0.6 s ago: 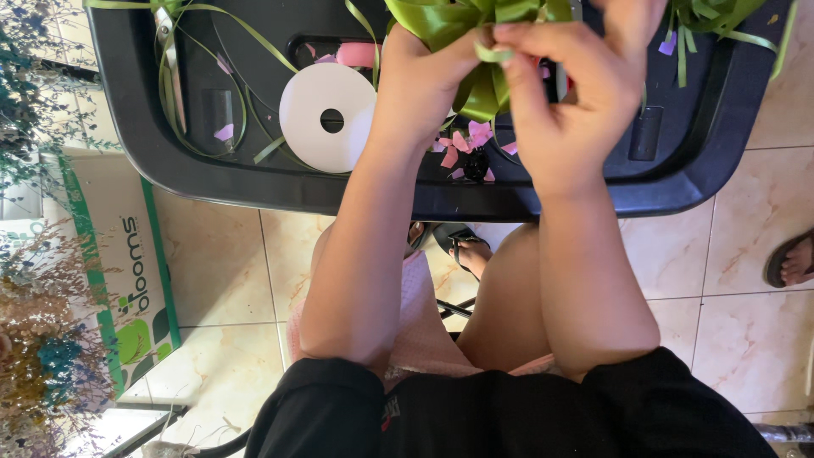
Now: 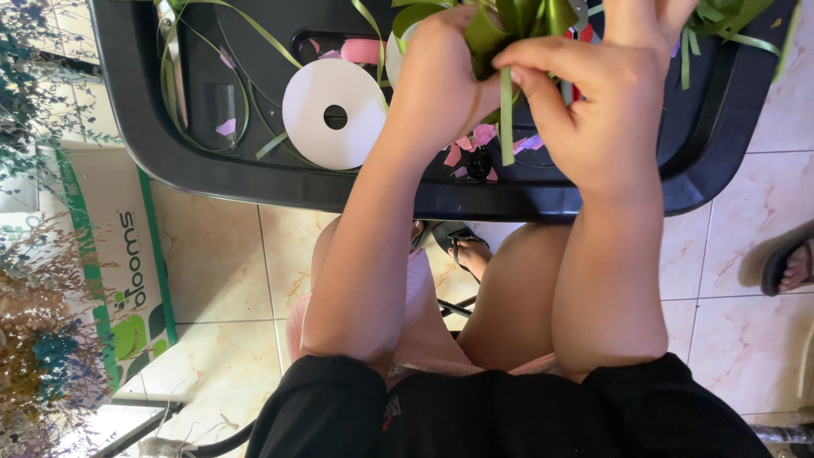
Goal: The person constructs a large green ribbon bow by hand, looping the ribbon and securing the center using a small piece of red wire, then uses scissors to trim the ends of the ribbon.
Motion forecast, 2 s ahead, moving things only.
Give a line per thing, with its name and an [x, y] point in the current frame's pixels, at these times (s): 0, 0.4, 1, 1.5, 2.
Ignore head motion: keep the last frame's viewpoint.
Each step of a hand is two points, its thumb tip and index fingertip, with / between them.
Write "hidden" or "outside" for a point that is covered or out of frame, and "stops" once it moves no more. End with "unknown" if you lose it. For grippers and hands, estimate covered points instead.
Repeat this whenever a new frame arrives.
large green ribbon bow: [499, 36] [506, 50] [509, 49] [544, 50] [550, 45]
left hand: [514, 69]/[497, 61] [517, 80]/[473, 78] [514, 83]/[495, 74] [527, 91]/[528, 80] [527, 104]/[530, 90]
right hand: [524, 49]/[498, 50] [557, 54]/[529, 50] [531, 63]/[516, 69] [554, 69]/[586, 42] [563, 64]/outside

